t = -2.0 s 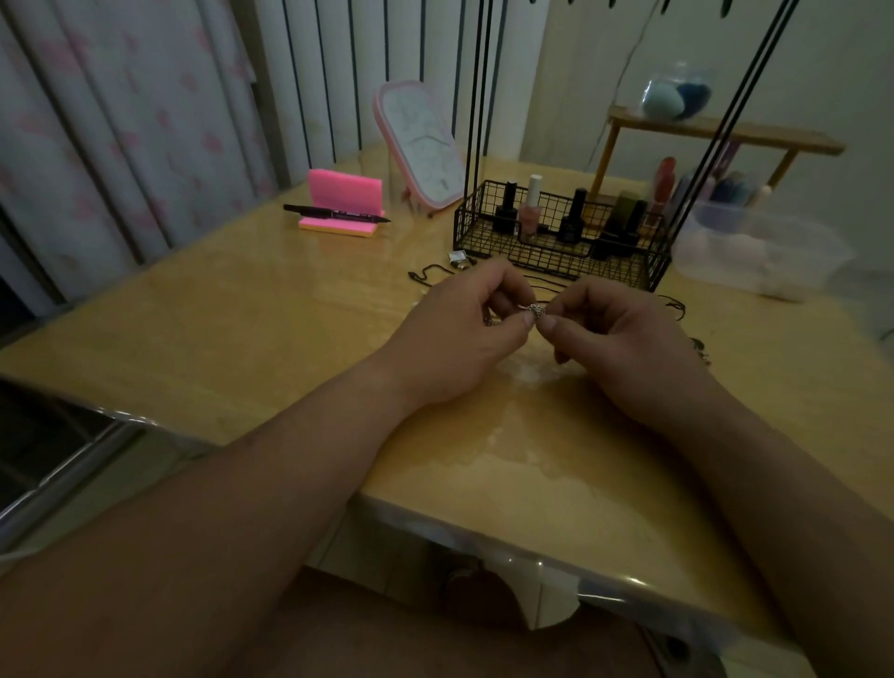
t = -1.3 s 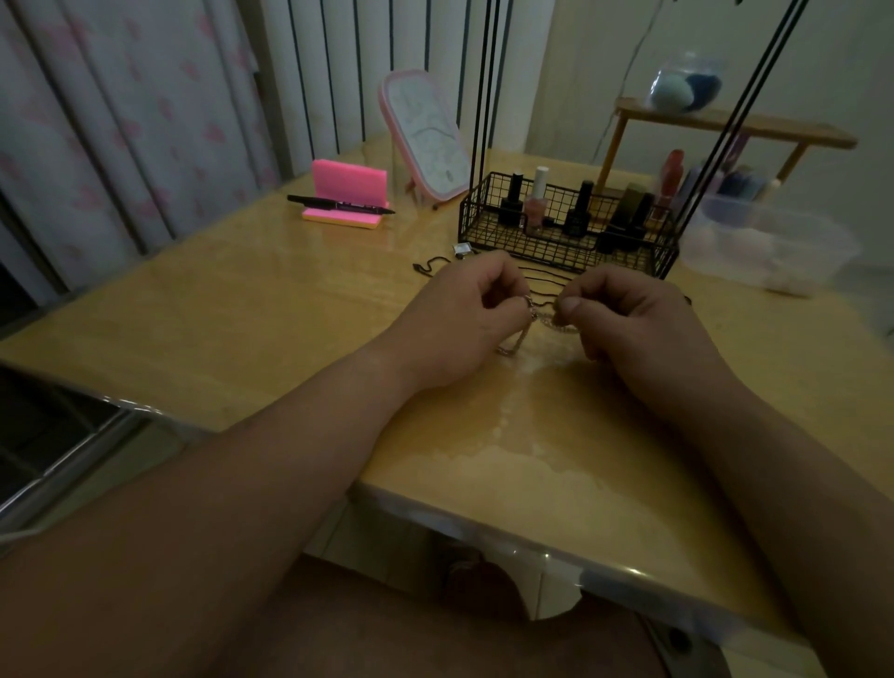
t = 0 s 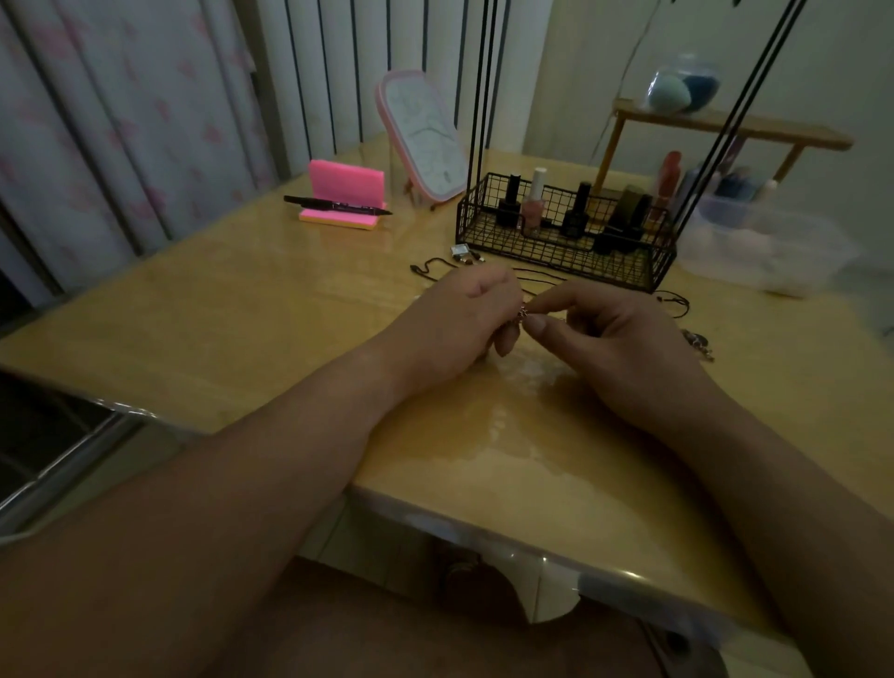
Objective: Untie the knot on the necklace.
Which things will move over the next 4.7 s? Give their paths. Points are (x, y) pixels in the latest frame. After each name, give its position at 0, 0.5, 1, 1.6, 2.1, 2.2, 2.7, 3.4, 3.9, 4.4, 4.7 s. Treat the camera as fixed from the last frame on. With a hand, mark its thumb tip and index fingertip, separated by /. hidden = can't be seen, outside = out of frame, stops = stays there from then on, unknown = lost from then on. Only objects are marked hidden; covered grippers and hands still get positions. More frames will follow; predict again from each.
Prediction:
silver chain necklace with oval pendant: (522, 316) (538, 313) (539, 309) (540, 307) (539, 318) (537, 317) (542, 316) (533, 333) (534, 321) (550, 319) (545, 315)
left hand: (519, 295)/(517, 323) (526, 306)/(524, 312) (520, 295)/(523, 305) (538, 319)/(529, 296) (530, 318)/(531, 321) (528, 314)/(528, 319) (532, 315)/(533, 318) (537, 316)/(533, 328) (532, 304)/(532, 315) (537, 312)/(536, 332) (533, 310)/(531, 315)
right hand: (533, 321)/(522, 320) (555, 292)/(542, 306) (556, 306)/(547, 312) (555, 306)/(544, 319) (543, 316)/(541, 328) (541, 319)/(540, 328) (545, 314)/(544, 323) (553, 306)/(536, 310) (540, 307)/(533, 311) (542, 327)/(549, 318) (542, 323)/(548, 305)

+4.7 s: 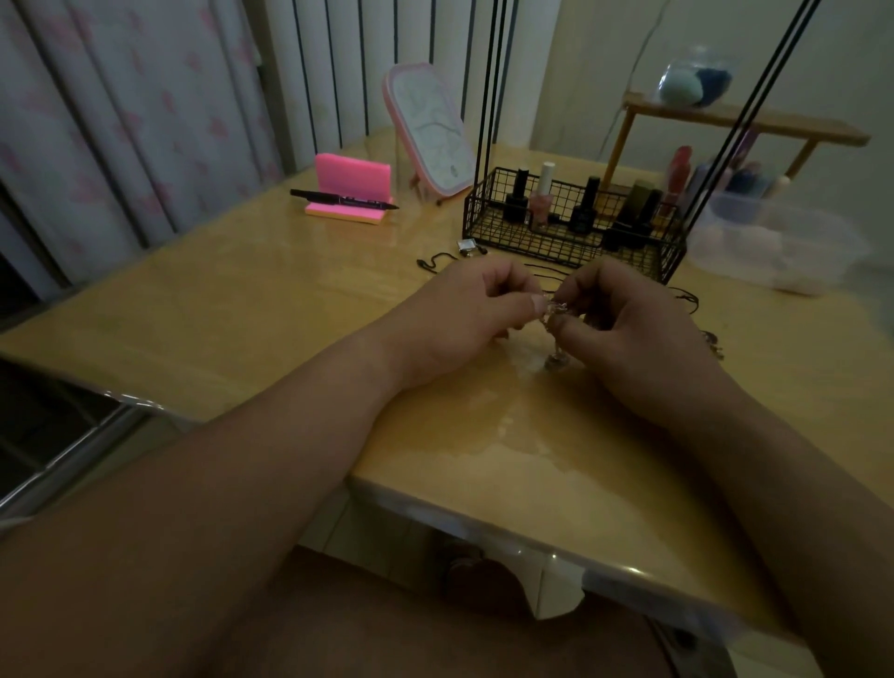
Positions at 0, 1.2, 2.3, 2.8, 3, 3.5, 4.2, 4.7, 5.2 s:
silver chain necklace with oval pendant: (553, 310) (547, 307) (556, 296) (551, 311) (553, 306) (545, 293) (552, 307) (556, 306) (567, 312)
left hand: (541, 305)/(538, 310) (523, 278)/(533, 273) (458, 236)/(474, 239) (518, 294)/(524, 280) (544, 314)/(549, 308) (524, 288)/(531, 299) (529, 299)/(534, 311) (535, 315)/(536, 305) (549, 317)/(550, 315)
right hand: (550, 318)/(556, 300) (564, 317)/(568, 287) (570, 297)/(558, 300) (567, 300)/(548, 317) (564, 304)/(546, 332) (590, 289)/(565, 323) (571, 308)/(561, 313) (575, 309)/(565, 312) (574, 293)/(566, 313)

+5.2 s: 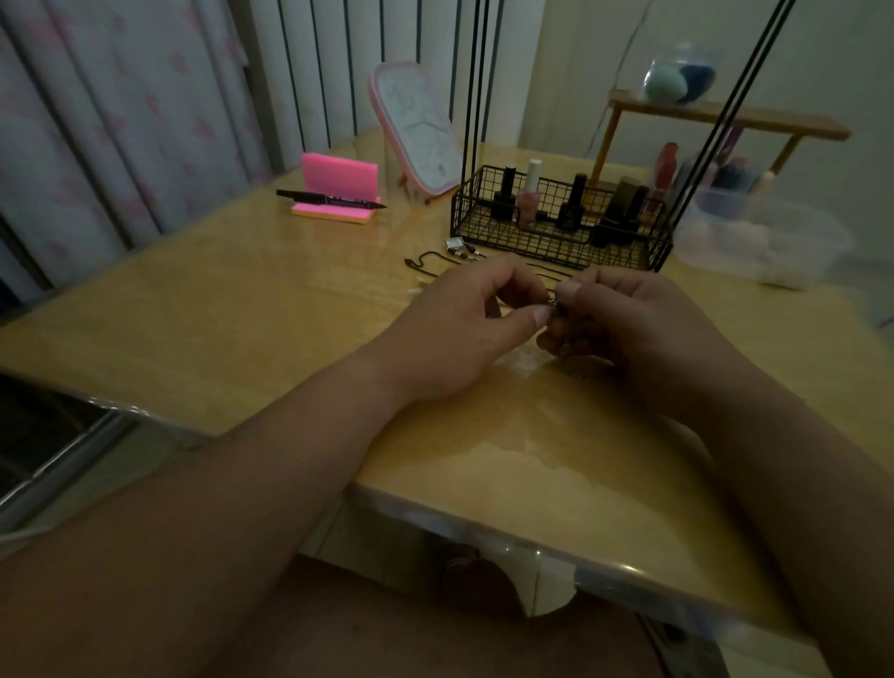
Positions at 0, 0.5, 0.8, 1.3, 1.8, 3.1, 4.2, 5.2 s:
silver chain necklace with oval pendant: (553, 309) (549, 315) (544, 312) (538, 309) (544, 297) (530, 321) (533, 318) (522, 315)
left hand: (536, 314)/(537, 312) (534, 325)/(529, 322) (531, 315)/(523, 312) (526, 314)/(528, 303) (532, 308)/(537, 316) (520, 302)/(519, 312) (515, 306)/(513, 312) (512, 295)/(516, 289)
right hand: (560, 290)/(553, 310) (556, 289)/(548, 319) (560, 282)/(550, 321) (551, 313)/(542, 322) (555, 306)/(548, 316) (542, 313)/(537, 310) (561, 308)/(552, 296) (539, 319)/(535, 306)

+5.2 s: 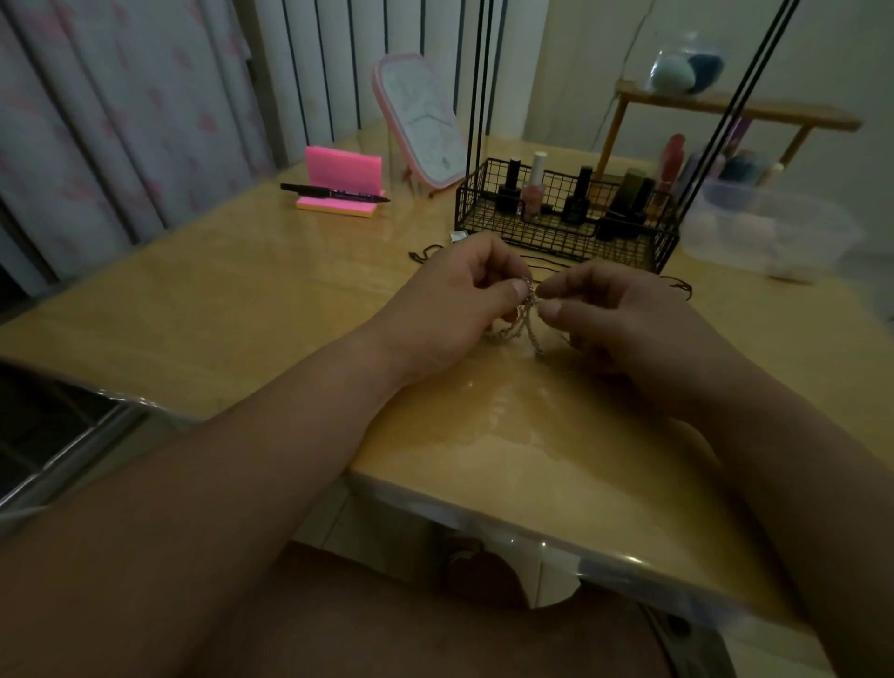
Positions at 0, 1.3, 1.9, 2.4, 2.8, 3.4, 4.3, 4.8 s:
silver chain necklace with oval pendant: (527, 308) (525, 292) (510, 293) (530, 305) (554, 288) (541, 281) (541, 295) (539, 311)
left hand: (517, 288)/(520, 282) (509, 267)/(516, 279) (489, 273)/(516, 267) (503, 290)/(542, 271) (525, 326)/(569, 264) (524, 274)/(522, 283) (533, 295)/(531, 294) (525, 293)/(520, 301)
right hand: (544, 312)/(539, 298) (625, 236)/(598, 193) (699, 194)/(686, 235) (549, 290)/(559, 309) (541, 300)/(545, 308) (564, 306)/(567, 304) (545, 301)/(538, 297) (551, 300)/(547, 296)

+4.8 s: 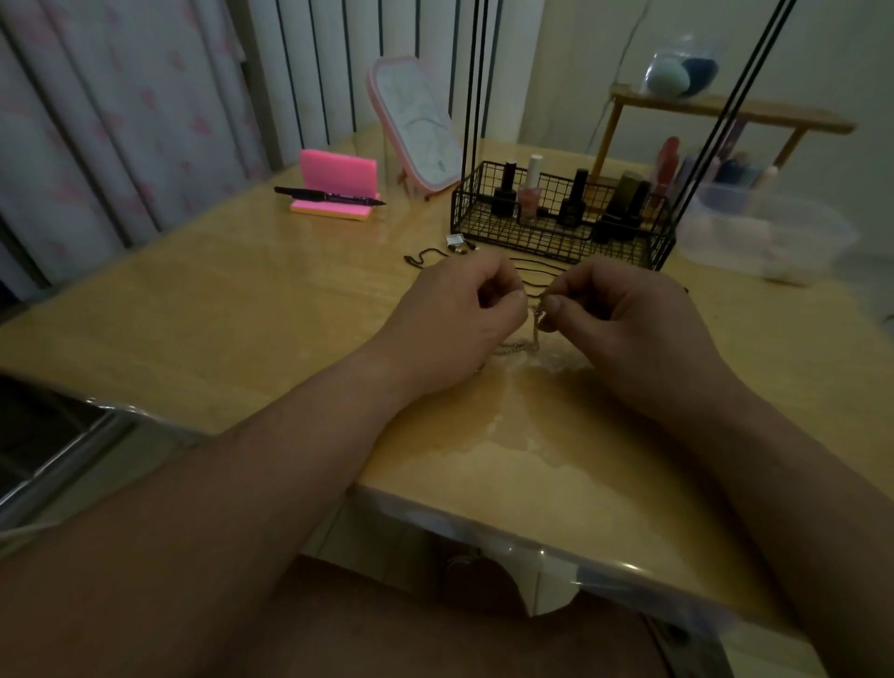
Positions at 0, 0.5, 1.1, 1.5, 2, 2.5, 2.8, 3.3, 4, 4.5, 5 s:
left hand: (522, 298)/(517, 306) (528, 302)/(527, 316) (536, 316)/(534, 308) (524, 299)/(530, 304) (530, 306)/(527, 314) (532, 314)/(525, 307) (536, 308)/(530, 322) (528, 311)/(525, 320) (525, 305)/(529, 299) (532, 316)/(521, 310) (529, 300)/(521, 312)
right hand: (548, 305)/(544, 300) (550, 293)/(543, 297) (561, 295)/(555, 285) (544, 309)/(542, 299) (547, 310)/(545, 309) (554, 303)/(555, 305) (548, 301)/(552, 302) (537, 317)/(540, 309) (545, 305)/(541, 304) (547, 308)/(543, 312) (541, 310)/(537, 300)

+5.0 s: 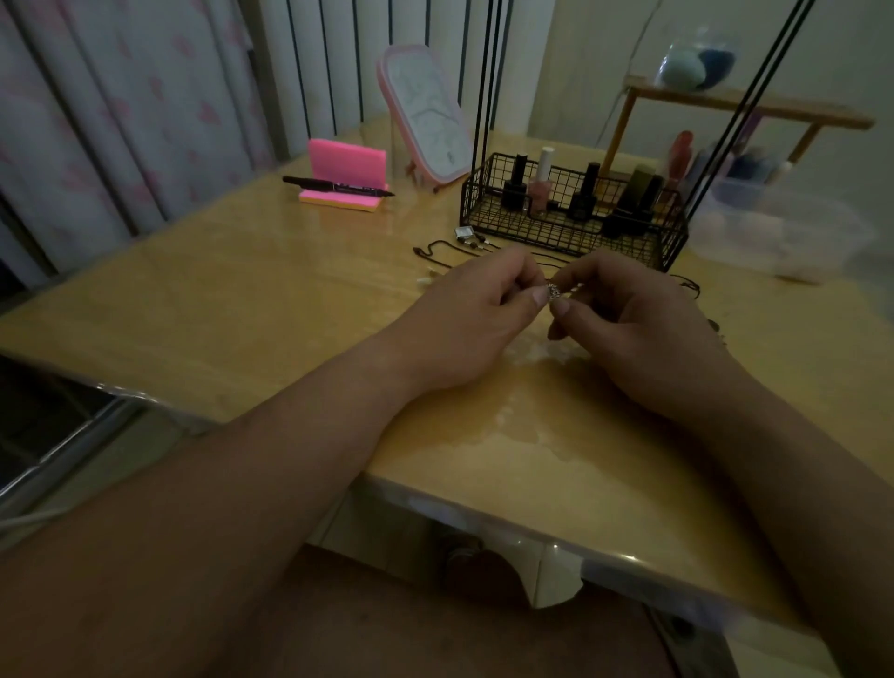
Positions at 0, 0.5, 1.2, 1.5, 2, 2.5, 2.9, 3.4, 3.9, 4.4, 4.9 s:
silver chain necklace with oval pendant: (553, 292) (550, 295) (553, 294) (551, 303) (550, 315) (553, 304) (550, 309) (557, 311) (552, 313) (545, 310) (547, 300)
left hand: (541, 293)/(533, 305) (535, 288)/(535, 304) (540, 288)/(537, 295) (543, 304)/(535, 298) (540, 312)/(539, 313) (546, 312)/(535, 316) (543, 301)/(542, 305) (542, 305)/(539, 311) (535, 317)/(530, 325) (537, 311)/(530, 320) (529, 299)/(526, 312)
right hand: (554, 303)/(550, 293) (562, 293)/(556, 300) (556, 301)/(555, 301) (558, 307)/(562, 307) (555, 318)/(558, 316) (561, 304)/(563, 304) (555, 312)/(559, 313) (560, 310)/(562, 312) (558, 323)/(556, 318) (550, 309)/(549, 313) (572, 294)/(560, 305)

